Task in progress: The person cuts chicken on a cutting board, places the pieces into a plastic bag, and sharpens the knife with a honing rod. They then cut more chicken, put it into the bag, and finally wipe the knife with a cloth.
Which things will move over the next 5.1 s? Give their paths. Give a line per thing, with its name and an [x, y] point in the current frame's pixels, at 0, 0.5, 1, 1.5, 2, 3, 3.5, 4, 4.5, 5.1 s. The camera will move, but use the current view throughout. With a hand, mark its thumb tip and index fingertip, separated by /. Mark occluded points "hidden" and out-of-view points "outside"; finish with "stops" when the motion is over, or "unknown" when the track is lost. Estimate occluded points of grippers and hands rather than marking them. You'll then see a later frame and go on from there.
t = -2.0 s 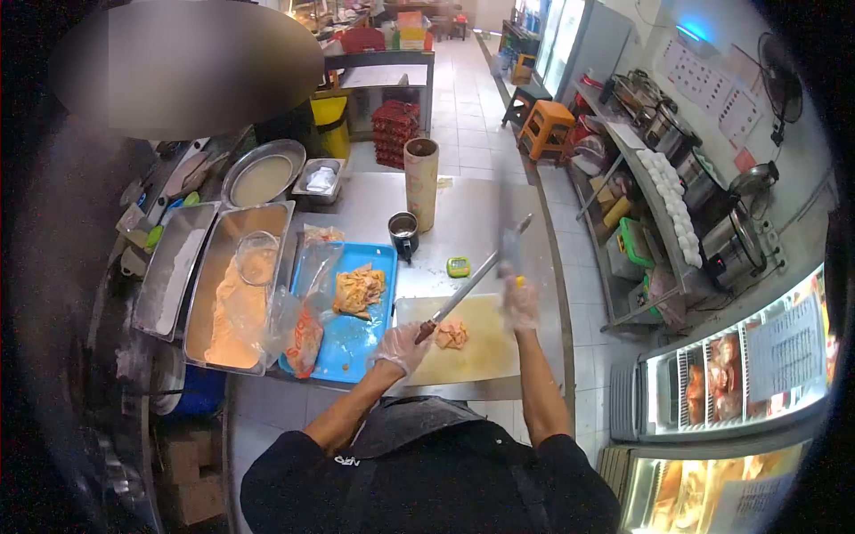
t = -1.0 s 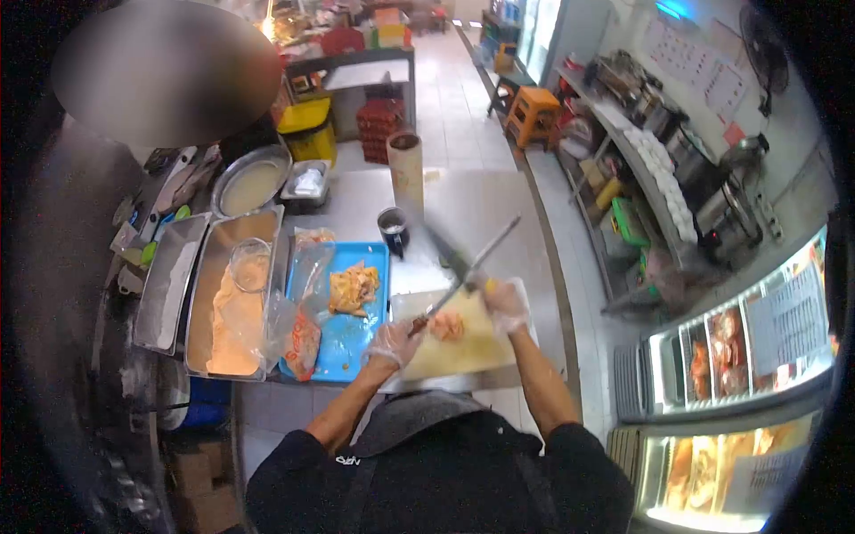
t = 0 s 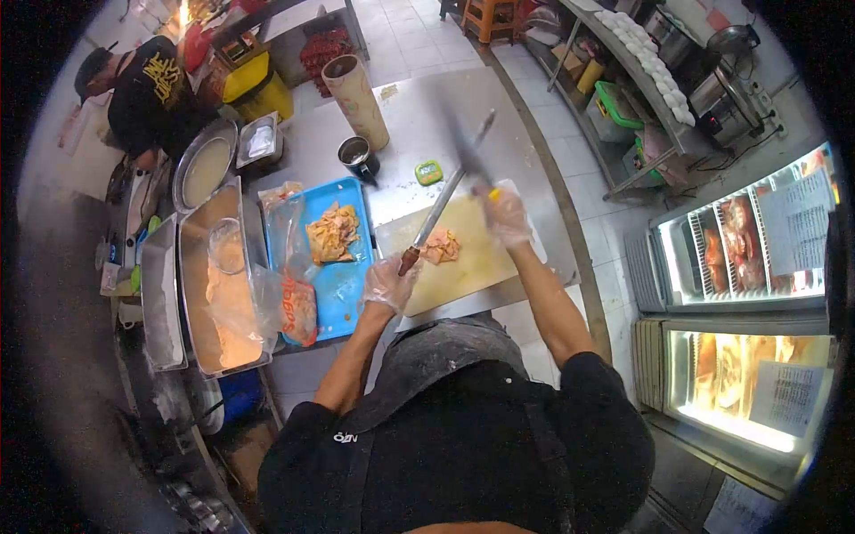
yellow-handled knife: [470, 160] [550, 210] [540, 237] [509, 247] [520, 242] [490, 238] [480, 241] [503, 243] [494, 247] [488, 260]
honing rod with wooden handle: [446, 194] [398, 187] [440, 184] [430, 181] stops
raw chicken piece: [440, 246] [440, 246] [440, 246] [440, 244] [452, 211] [462, 241] stops
left hand: [419, 265]/[408, 266] [385, 251]/[377, 255] [410, 208]/[402, 209] [450, 240]/[437, 243] [460, 198]/[460, 208] [471, 251]/[468, 246] [466, 255]/[457, 248] [477, 246]/[465, 242] [452, 243]/[447, 241] [467, 248]/[463, 243]
right hand: [481, 189]/[490, 206] [561, 241]/[570, 255] [543, 270]/[554, 273] [508, 282]/[519, 275] [518, 277]/[522, 278] [505, 269]/[512, 269] [493, 281]/[495, 279] [508, 282]/[512, 281] [501, 281]/[508, 285] [500, 290]/[505, 288]

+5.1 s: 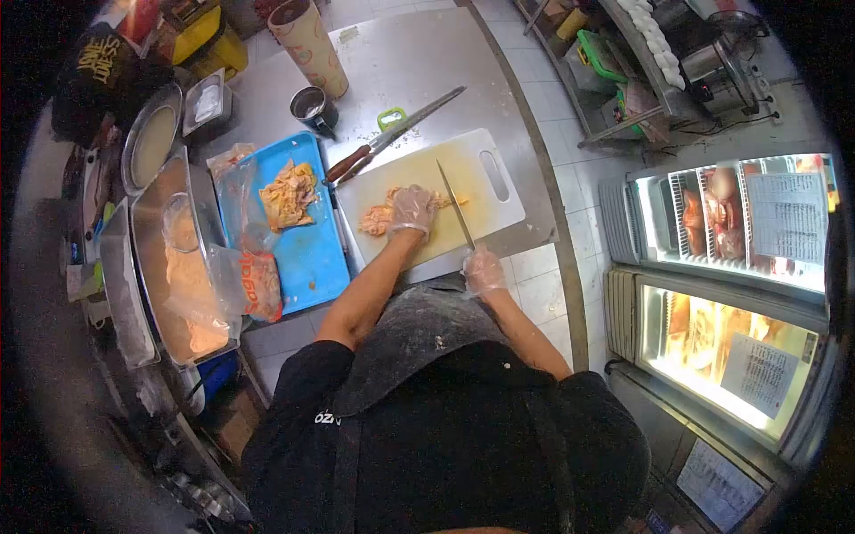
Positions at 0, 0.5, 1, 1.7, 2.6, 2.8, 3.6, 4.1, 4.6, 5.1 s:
yellow-handled knife: [460, 216] [442, 201] [435, 184] [437, 188] [437, 194] [426, 206] [428, 193] [449, 205] [479, 217] [484, 215]
raw chicken piece: [427, 202] [424, 208] [414, 207] [412, 212] [409, 214] [408, 216] [411, 214] [413, 215] [422, 211] [433, 210]
left hand: [436, 204]/[431, 199] [437, 213]/[426, 209] [427, 213]/[420, 205] [426, 213]/[416, 207] [413, 213]/[406, 208] [416, 217]/[410, 213] [416, 218]/[409, 217] [414, 212]/[412, 213] [443, 205]/[436, 207] [456, 207]/[446, 208]
right hand: [474, 250]/[479, 247] [454, 243]/[463, 239] [451, 225]/[459, 223] [450, 234]/[456, 229] [452, 238]/[457, 233] [445, 249]/[451, 247] [444, 244]/[448, 242] [463, 247]/[470, 247] [490, 254]/[499, 251] [494, 253]/[503, 252]

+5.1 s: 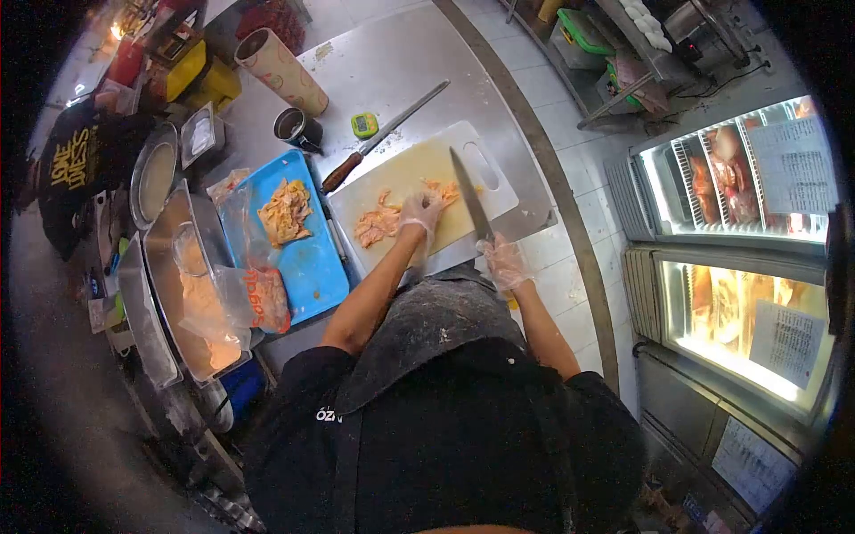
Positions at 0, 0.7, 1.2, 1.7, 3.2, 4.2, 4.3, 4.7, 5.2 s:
yellow-handled knife: [474, 207] [443, 218] [450, 225] [465, 224] [468, 199] [443, 208] [430, 207] [421, 195] [423, 203]
raw chicken piece: [422, 208] [407, 216] [400, 214] [408, 210] [421, 184] [404, 214] stops
left hand: [445, 203]/[436, 205] [425, 210]/[421, 212] [387, 188]/[391, 191] [412, 165]/[414, 166] [438, 173]/[435, 170] [414, 217]/[408, 214] [418, 220]/[412, 216] [414, 210]/[405, 206] [411, 208]/[410, 205]
right hand: [488, 244]/[499, 242] [467, 259]/[474, 254] [468, 263]/[478, 260] [482, 261]/[491, 259] [479, 241]/[486, 239] [463, 251]/[466, 242] [457, 250]/[461, 239] [445, 234]/[453, 227] [447, 237]/[454, 234]

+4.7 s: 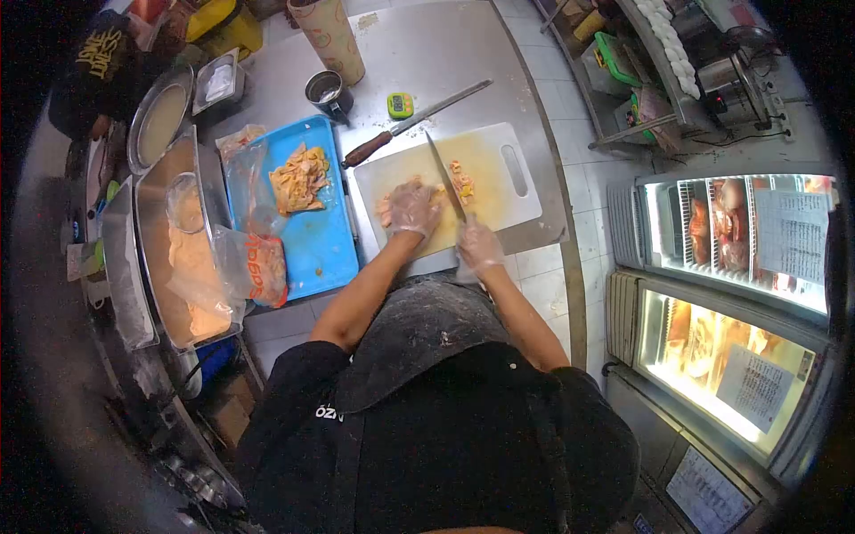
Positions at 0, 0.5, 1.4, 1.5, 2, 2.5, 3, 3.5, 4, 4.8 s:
yellow-handled knife: [449, 188] [448, 196] [442, 201] [453, 222] [438, 218] [441, 196] [441, 182] [431, 220] [433, 220] [449, 198]
left hand: [441, 202]/[432, 196] [435, 199]/[434, 195] [428, 198]/[420, 197] [426, 195]/[415, 195] [426, 203]/[421, 192] [432, 212]/[429, 200] [419, 199]/[413, 195] [425, 198]/[416, 201] [424, 202]/[416, 201] [420, 213]/[411, 208]
right hand: [466, 232]/[474, 225] [467, 235]/[473, 232] [465, 244]/[469, 241] [476, 261]/[480, 258] [439, 266]/[447, 264] [434, 244]/[442, 241] [444, 225]/[450, 224] [436, 262]/[441, 260] [442, 257]/[444, 253] [462, 238]/[465, 240]

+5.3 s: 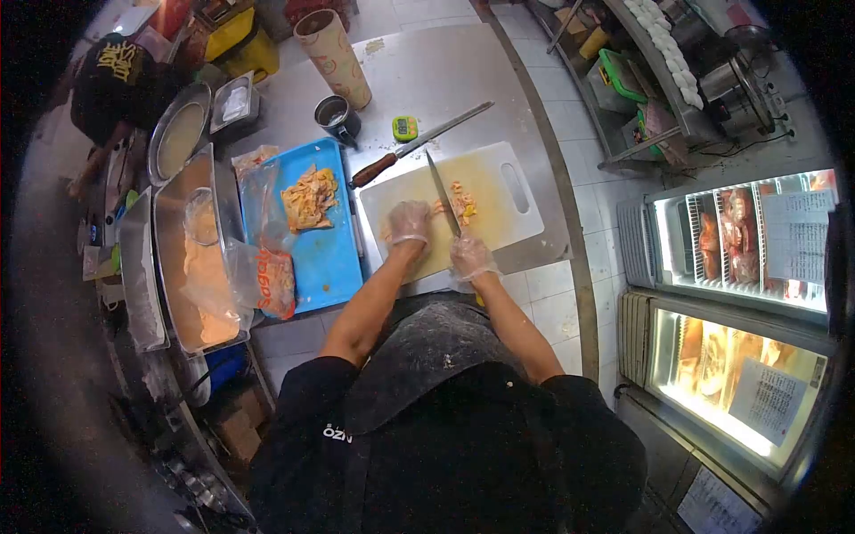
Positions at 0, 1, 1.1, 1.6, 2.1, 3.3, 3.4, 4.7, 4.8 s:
yellow-handled knife: [446, 203] [451, 213] [456, 232] [456, 218] [447, 232] [432, 234] [448, 229] [458, 226] [463, 221]
raw chicken piece: [425, 214] [422, 218] [422, 219] [417, 217] [418, 219] [406, 232] [407, 229] [430, 224] [430, 222]
left hand: [431, 215]/[426, 212] [429, 219]/[426, 219] [428, 219]/[425, 219] [423, 216]/[422, 216] [429, 214]/[424, 215] [413, 236]/[404, 229] [409, 233]/[402, 231] [446, 226]/[436, 223] [442, 222]/[431, 220]
right hand: [461, 249]/[463, 246] [463, 257]/[468, 252] [467, 268]/[472, 264] [465, 257]/[470, 256] [456, 272]/[464, 268] [449, 276]/[455, 272] [459, 271]/[464, 268] [470, 262]/[478, 261] [470, 259]/[476, 257]

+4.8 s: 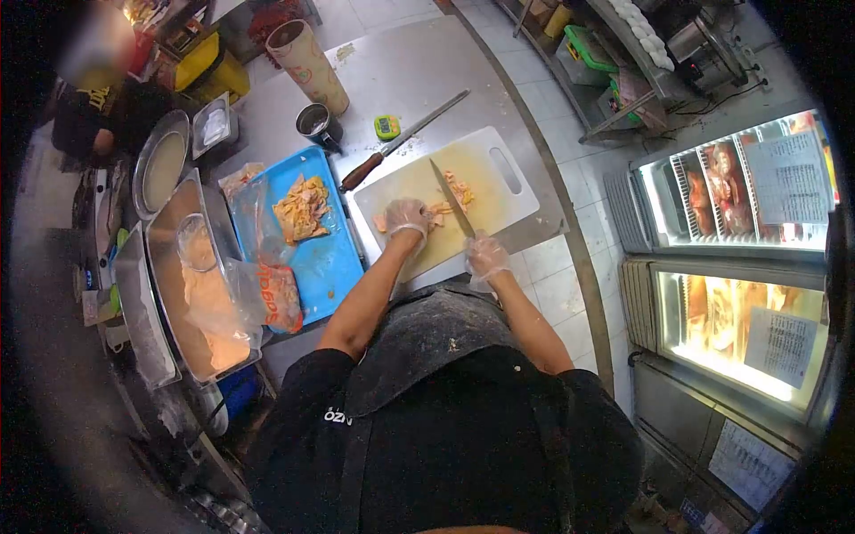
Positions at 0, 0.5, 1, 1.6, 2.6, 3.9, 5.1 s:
yellow-handled knife: [457, 210] [447, 216] [434, 207] [437, 213] [427, 202] [440, 245] [430, 239]
raw chicken piece: [425, 215] [423, 216] [421, 216] [419, 225] [411, 221] [408, 226] [406, 231]
left hand: [437, 214]/[425, 213] [428, 204]/[421, 205] [430, 207]/[423, 208] [433, 231]/[426, 223] [423, 221]/[416, 216] [415, 227]/[410, 220] [410, 232]/[406, 225]
right hand: [470, 246]/[475, 243] [470, 253]/[474, 250] [460, 244]/[463, 243] [458, 252]/[464, 250] [448, 241]/[457, 233] [459, 281]/[462, 272] [455, 267]/[458, 262]

